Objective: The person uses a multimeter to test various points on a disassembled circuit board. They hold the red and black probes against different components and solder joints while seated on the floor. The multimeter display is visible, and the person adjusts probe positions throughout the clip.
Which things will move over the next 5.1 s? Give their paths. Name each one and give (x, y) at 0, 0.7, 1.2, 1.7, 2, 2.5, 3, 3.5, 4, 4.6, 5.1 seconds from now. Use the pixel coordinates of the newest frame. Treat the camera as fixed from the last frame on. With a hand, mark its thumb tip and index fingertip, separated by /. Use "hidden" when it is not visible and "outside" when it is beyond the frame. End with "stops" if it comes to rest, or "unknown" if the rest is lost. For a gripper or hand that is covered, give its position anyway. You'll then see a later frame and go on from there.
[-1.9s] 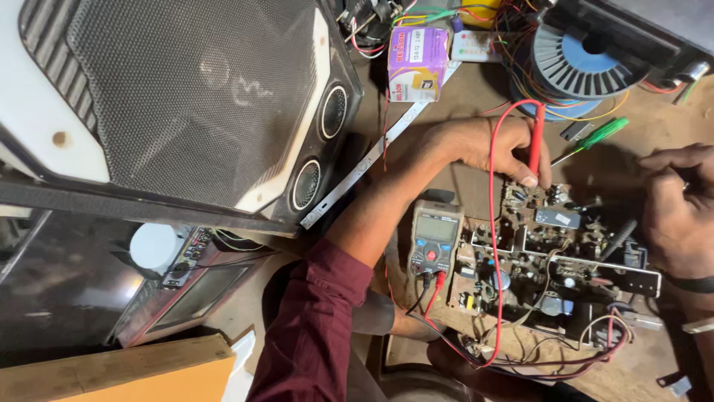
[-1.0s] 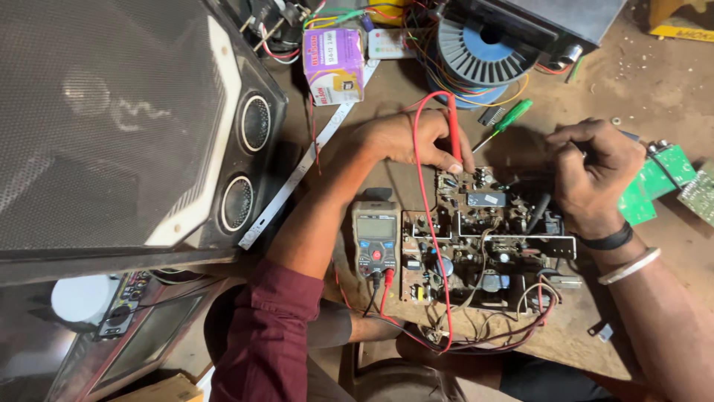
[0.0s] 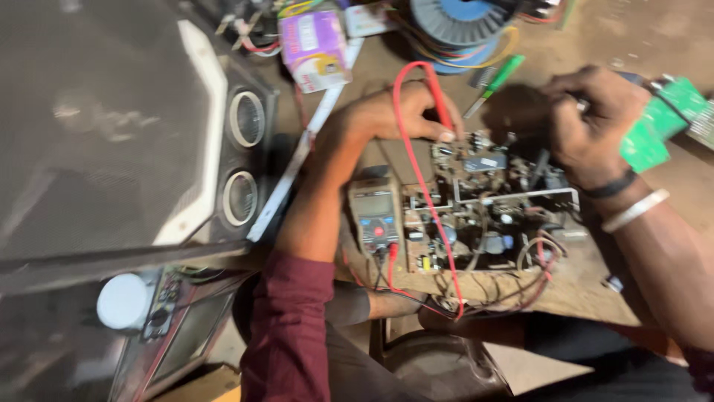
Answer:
black multimeter probe: (540, 168) (533, 177) (549, 113) (533, 127) (538, 127) (541, 124) (550, 125) (550, 123) (547, 123) (548, 123) (558, 126)
left hand: (446, 142)/(456, 135) (450, 146)/(459, 140) (452, 144)/(463, 138) (450, 148)/(457, 141) (452, 146)/(458, 139) (450, 144)/(455, 139) (454, 145)/(458, 138) (451, 146)/(454, 140) (454, 144)/(458, 141) (452, 146)/(456, 141) (451, 128)/(456, 121)
right hand: (569, 96)/(553, 98) (544, 102)/(544, 94) (541, 114)/(543, 94) (505, 144)/(533, 88) (506, 145)/(546, 91) (514, 136)/(547, 87) (525, 130)/(556, 88) (521, 125)/(552, 94) (518, 127)/(548, 93) (519, 128)/(548, 98) (532, 138)/(562, 100)

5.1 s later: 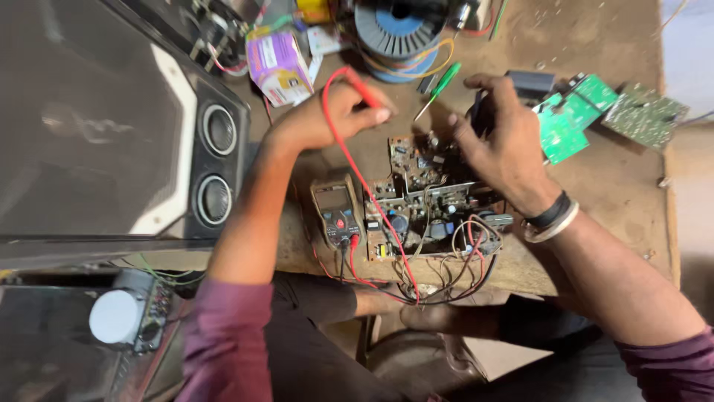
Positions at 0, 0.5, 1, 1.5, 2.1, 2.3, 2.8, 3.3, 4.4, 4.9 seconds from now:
red multimeter probe: (366, 92) (348, 191) (393, 171) (429, 282) (420, 275) (418, 273) (404, 233) (394, 231) (392, 195) (385, 202)
black multimeter probe: (476, 109) (477, 121) (473, 114) (459, 109) (465, 110) (467, 112) (470, 111) (466, 115) (472, 110) (470, 119)
left hand: (387, 119)/(392, 113) (375, 200)/(377, 184) (414, 176)/(409, 167) (434, 248)/(438, 226) (422, 246)/(430, 218) (420, 246)/(429, 215) (411, 229)/(414, 198) (406, 219)/(403, 211) (403, 199)/(393, 182) (396, 197)/(390, 190)
right hand: (457, 122)/(476, 87) (459, 126)/(474, 96) (451, 122)/(471, 91) (439, 112)/(453, 88) (445, 118)/(463, 90) (444, 117)/(464, 94) (448, 119)/(468, 93) (446, 121)/(462, 94) (451, 117)/(468, 95) (451, 126)/(466, 100)

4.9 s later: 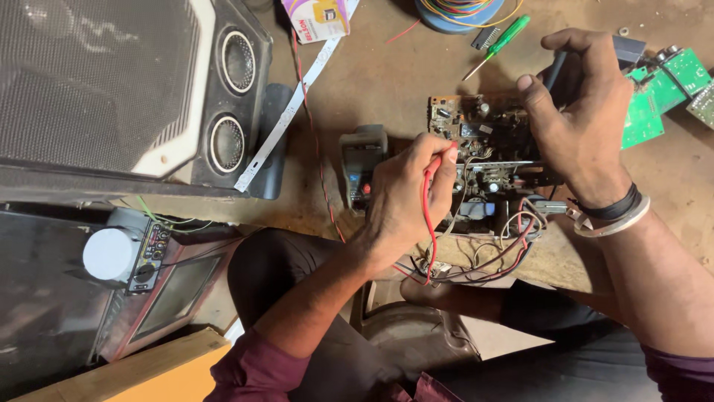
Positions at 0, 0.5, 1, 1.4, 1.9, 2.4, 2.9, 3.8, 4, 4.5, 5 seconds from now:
red multimeter probe: (438, 160) (444, 140) (450, 135) (453, 139) (457, 164) stops
left hand: (453, 154)/(446, 146) (461, 131)/(446, 138) (470, 127)/(446, 138) (473, 131)/(449, 142) (473, 160)/(459, 150) (474, 178)/(467, 150) stops

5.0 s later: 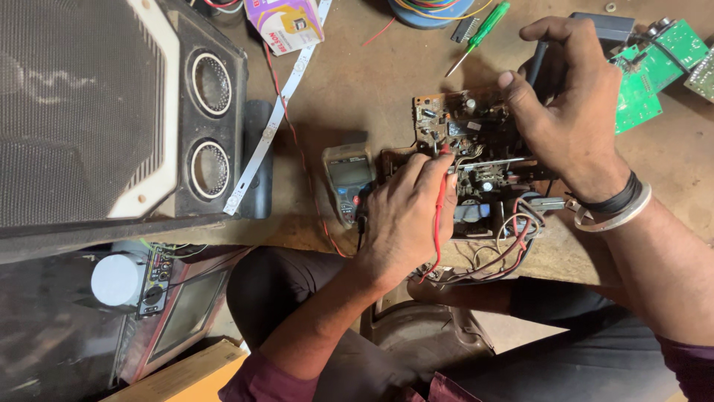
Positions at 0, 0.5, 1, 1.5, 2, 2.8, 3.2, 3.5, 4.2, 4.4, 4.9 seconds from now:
left hand: (455, 181)/(451, 154) (455, 181)/(451, 156) (454, 177)/(452, 147) (449, 158)/(444, 136) (449, 155)/(441, 137) (448, 157)/(441, 136) (446, 158)/(439, 138) (446, 157)/(441, 138) (446, 166)/(442, 154) (448, 168)/(442, 155) (450, 172)/(445, 153)

